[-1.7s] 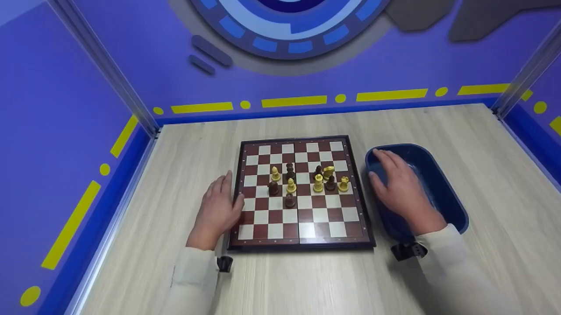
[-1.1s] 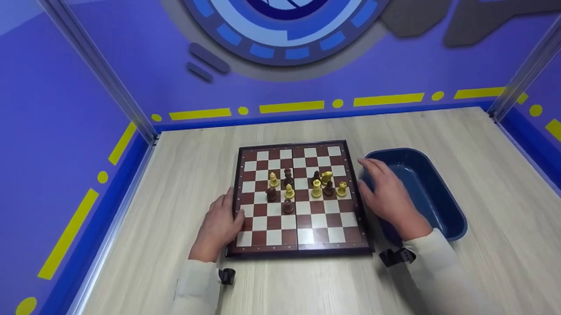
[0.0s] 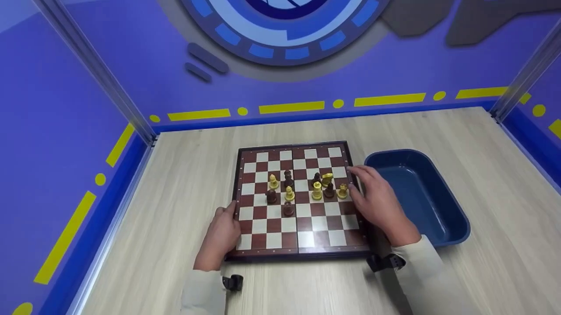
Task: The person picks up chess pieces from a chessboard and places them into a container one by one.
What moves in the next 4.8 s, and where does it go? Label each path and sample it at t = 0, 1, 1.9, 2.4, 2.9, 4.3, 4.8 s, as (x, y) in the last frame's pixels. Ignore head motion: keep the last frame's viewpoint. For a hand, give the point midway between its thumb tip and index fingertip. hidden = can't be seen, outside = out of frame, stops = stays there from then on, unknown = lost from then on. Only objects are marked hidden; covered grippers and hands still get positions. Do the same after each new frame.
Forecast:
yellow chess rook: (343, 191) (343, 191) (342, 192) (342, 193) (344, 188) (364, 176) (376, 172)
right hand: (351, 180) (345, 185) (343, 190) (344, 190) (346, 185) (367, 174) (380, 170)

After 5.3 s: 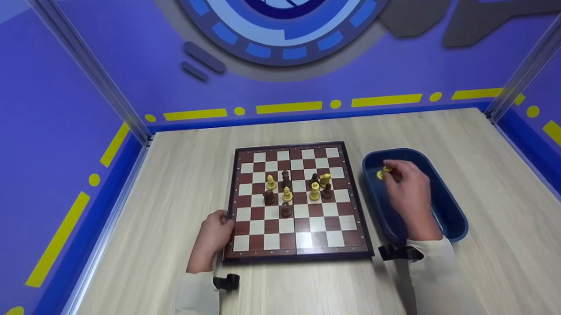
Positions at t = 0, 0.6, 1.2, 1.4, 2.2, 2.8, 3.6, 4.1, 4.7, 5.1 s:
yellow chess rook: (383, 172) hidden hidden hidden hidden (408, 238) stops
right hand: (388, 170) (391, 171) (379, 172) (376, 173) (353, 177) (339, 185) (329, 189) stops

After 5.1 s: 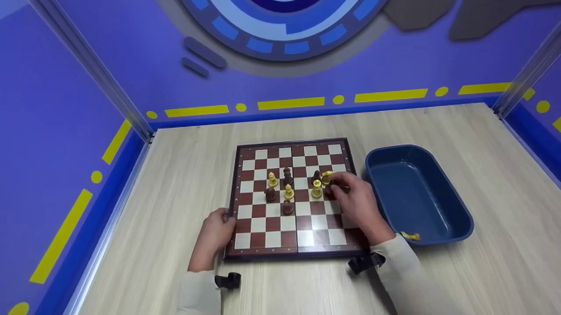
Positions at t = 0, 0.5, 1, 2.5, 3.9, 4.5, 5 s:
dark brown chess piece: (329, 189) (334, 189) (344, 179) (385, 168) hidden hidden (391, 169)
right hand: (334, 185) (338, 183) (349, 177) (391, 163) (377, 164) (359, 167) (348, 164)

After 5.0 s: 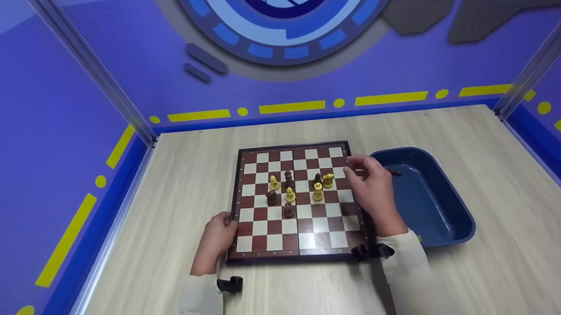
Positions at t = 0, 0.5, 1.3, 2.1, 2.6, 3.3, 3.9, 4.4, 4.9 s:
tall yellow chess queen: (318, 192) (318, 192) (317, 191) (317, 191) (321, 186) (335, 176) (353, 169) (369, 165) (384, 164)
right hand: (349, 167) (335, 175) (319, 187) (317, 189) (322, 184) (337, 174) (355, 165) (373, 161) (387, 160)

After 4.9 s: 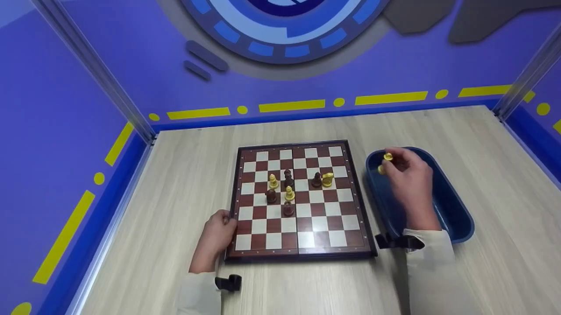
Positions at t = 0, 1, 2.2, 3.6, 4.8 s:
tall yellow chess queen: (385, 163) (392, 202) stops
right hand: (387, 159) (396, 159) (367, 162) (331, 178) (331, 182)

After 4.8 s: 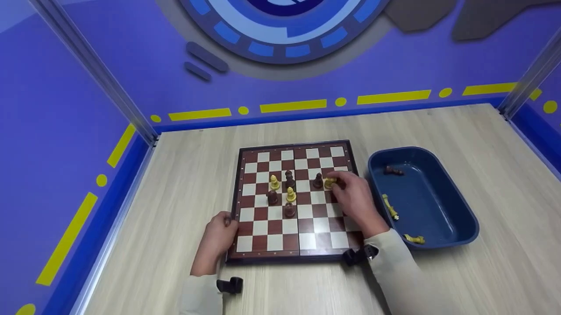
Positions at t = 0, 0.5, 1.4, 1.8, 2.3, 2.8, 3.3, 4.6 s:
yellow chess knight: (330, 183) (329, 183) (335, 176) (341, 172) (354, 167) (373, 161) (386, 160) (404, 186)
right hand: (333, 183) (333, 181) (341, 175) (349, 171) (362, 166) (380, 161) (394, 158) (404, 164)

